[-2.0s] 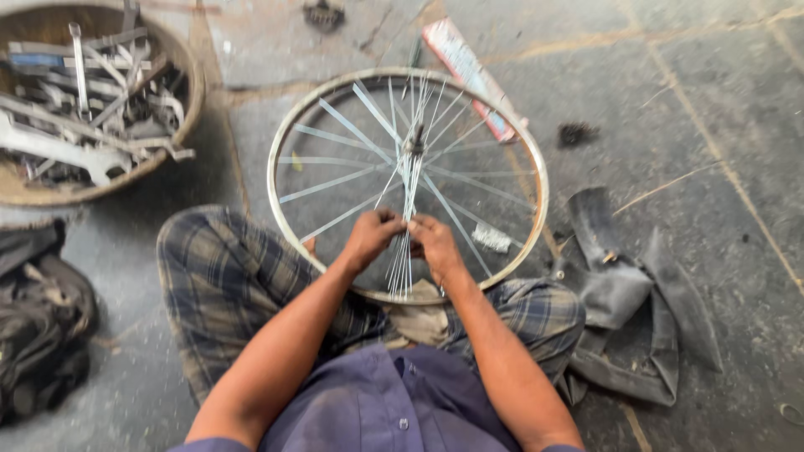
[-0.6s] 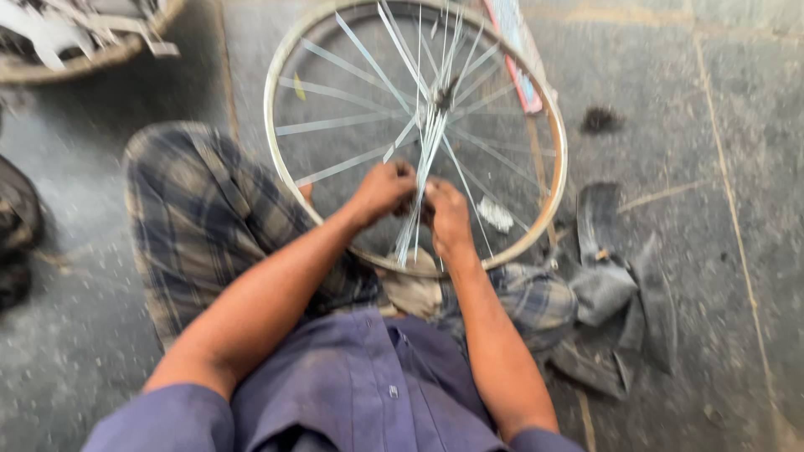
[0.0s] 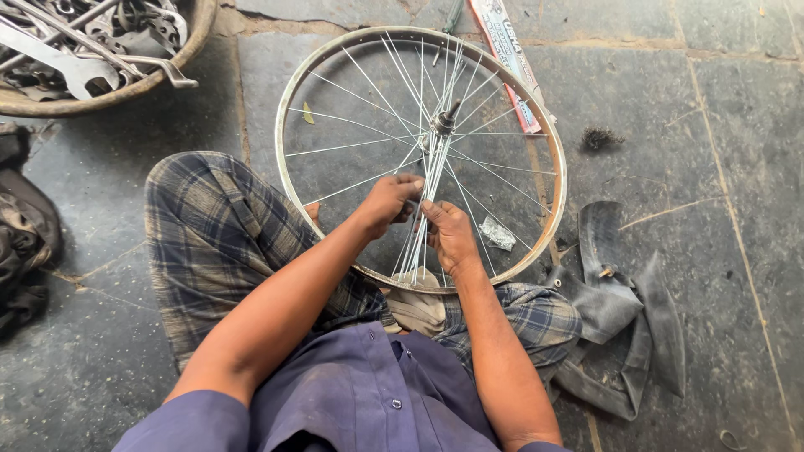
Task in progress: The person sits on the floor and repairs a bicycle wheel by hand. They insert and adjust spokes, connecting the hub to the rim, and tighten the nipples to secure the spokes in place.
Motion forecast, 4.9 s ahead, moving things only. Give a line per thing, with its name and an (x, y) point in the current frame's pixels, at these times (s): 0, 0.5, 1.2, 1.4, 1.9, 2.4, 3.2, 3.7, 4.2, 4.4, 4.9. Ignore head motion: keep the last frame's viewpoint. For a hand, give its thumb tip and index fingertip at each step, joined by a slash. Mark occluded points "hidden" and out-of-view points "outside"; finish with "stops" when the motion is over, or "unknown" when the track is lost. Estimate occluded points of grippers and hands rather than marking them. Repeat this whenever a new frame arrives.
left hand: (420, 185)/(425, 187) (425, 186)/(424, 186) (425, 183)/(422, 184) (420, 184)/(420, 188) (424, 192)/(416, 185) (418, 182)/(416, 185) (406, 185)/(391, 163) (404, 207)/(396, 189) (403, 196)/(402, 199) (358, 159)/(361, 156) (432, 196)/(423, 203)

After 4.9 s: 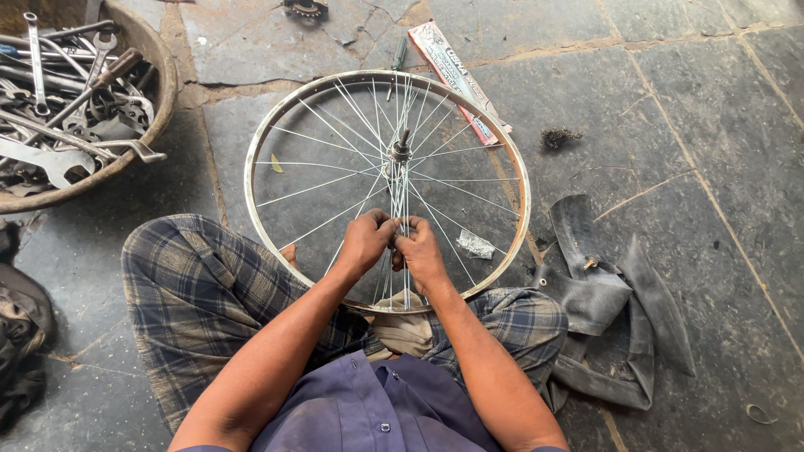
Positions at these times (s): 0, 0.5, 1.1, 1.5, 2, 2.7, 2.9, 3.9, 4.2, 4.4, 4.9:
left hand: (396, 219)/(392, 227) (387, 220)/(387, 223) (392, 220)/(392, 225) (387, 212)/(392, 216) (386, 213)/(389, 213) (383, 213)/(386, 214) (384, 215)/(388, 214) (389, 214)/(395, 216) (375, 207)/(379, 215) (373, 212)/(373, 218) (377, 217)/(362, 224)
right hand: (392, 236)/(399, 221) (405, 233)/(403, 236) (393, 241)/(393, 239) (400, 231)/(412, 227) (411, 233)/(410, 231) (418, 233)/(416, 232) (407, 236)/(414, 235) (433, 232)/(442, 240) (396, 232)/(401, 226) (400, 223)/(398, 210) (401, 218)/(395, 205)

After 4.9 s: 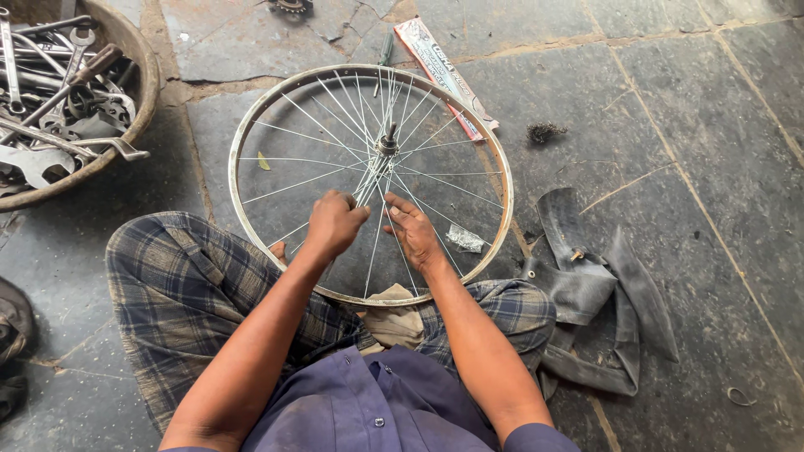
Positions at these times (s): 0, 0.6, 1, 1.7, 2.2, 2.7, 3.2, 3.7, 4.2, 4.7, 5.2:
spoked bicycle wheel: (372, 183) (364, 180) (371, 180) (372, 179) (376, 182) (374, 180) (368, 179) (361, 175) (353, 199) (336, 179) (357, 171)
left hand: (368, 208)/(353, 215) (374, 211)/(377, 219) (369, 210)/(375, 217) (382, 222)/(379, 220) (372, 212)/(376, 216) (396, 204)/(389, 221) (391, 213)/(395, 219) (391, 221)/(399, 218) (400, 224)/(408, 217) (395, 235)/(380, 210) (400, 241)/(392, 241)
right hand: (393, 209)/(386, 196) (402, 209)/(397, 198) (399, 218)/(394, 207) (394, 218)/(390, 211) (398, 216)/(391, 213) (396, 215)/(386, 218) (405, 215)/(395, 237) (447, 237)/(458, 236) (465, 201)/(467, 202) (510, 195)/(512, 197) (492, 209)/(492, 203)

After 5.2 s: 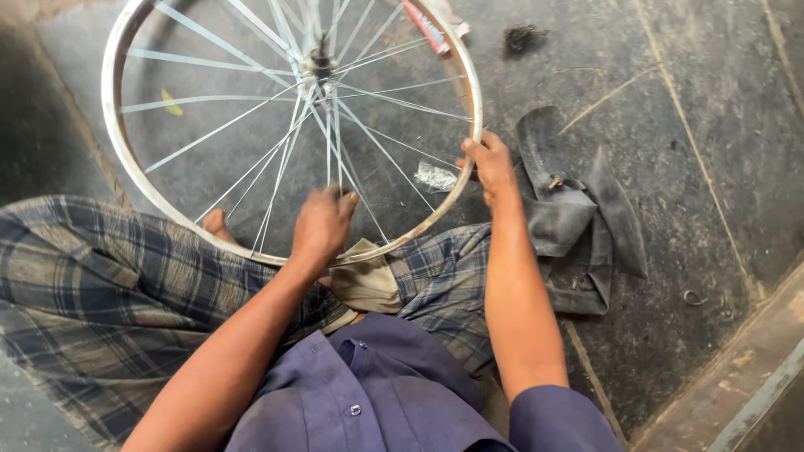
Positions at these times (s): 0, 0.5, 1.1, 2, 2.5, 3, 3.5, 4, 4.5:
spoked bicycle wheel: (293, 100) (286, 96) (279, 114) (292, 119) (308, 123) (317, 129) (321, 143) (326, 137) (338, 54)
left hand: (356, 192)/(347, 191) (351, 189)/(353, 209) (362, 195)/(357, 214) (382, 174)/(359, 186) (370, 165)/(359, 179) (373, 163)/(362, 177) (377, 163)/(364, 174) (381, 171)/(364, 181) (378, 184)/(364, 170)
right hand: (465, 142)/(465, 134) (452, 147)/(463, 131) (428, 138)/(434, 136) (380, 247)/(377, 240) (381, 217)/(387, 207) (373, 213)/(379, 201) (378, 219)/(386, 206) (377, 220)/(388, 214) (387, 219)/(390, 217)

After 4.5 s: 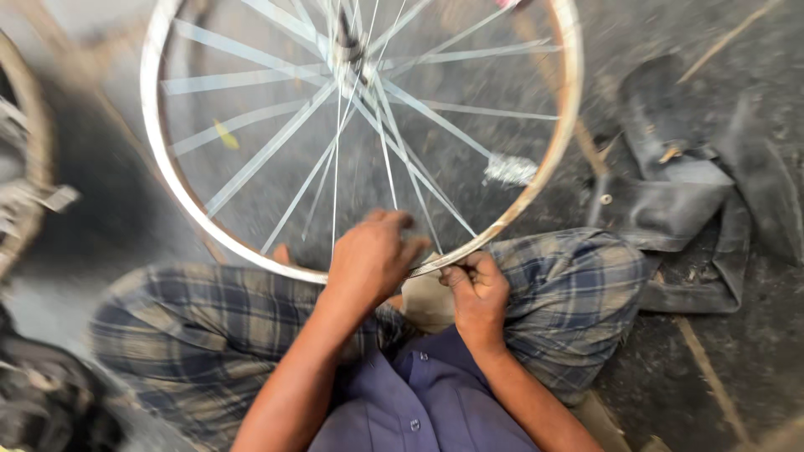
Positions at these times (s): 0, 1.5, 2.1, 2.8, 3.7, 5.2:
spoked bicycle wheel: (361, 100) (390, 174) (385, 170) (381, 170) (377, 165) (370, 149)
left hand: (425, 238)/(409, 223) (453, 277)/(461, 262) (450, 275)/(458, 258) (450, 272)/(457, 259) (458, 272)/(464, 256) (458, 305)/(460, 275)
right hand: (448, 264)/(451, 261) (457, 286)/(465, 283) (449, 279)/(456, 272) (455, 279)/(450, 278) (458, 272)/(454, 269) (461, 260)/(452, 248)

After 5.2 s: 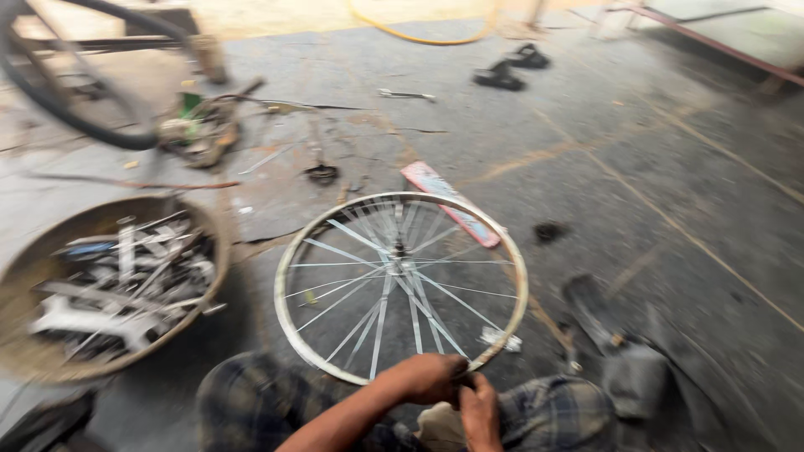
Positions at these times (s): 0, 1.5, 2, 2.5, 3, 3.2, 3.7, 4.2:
spoked bicycle wheel: (401, 289) (372, 281) (380, 282) (390, 282) (389, 297) (392, 300) (385, 291) (379, 303)
left hand: (455, 397)/(457, 375) (438, 370)/(447, 358) (443, 376)/(452, 363) (447, 384)/(455, 374) (451, 395)/(460, 381) (452, 392)/(462, 379) (440, 381)/(443, 372) (445, 357)/(443, 353)
right hand: (463, 388)/(456, 379) (522, 331)/(524, 327) (506, 340)/(509, 332) (506, 326)/(511, 323) (542, 313)/(539, 317) (549, 311)/(547, 306) (503, 359)/(502, 361) (488, 360)/(486, 358)

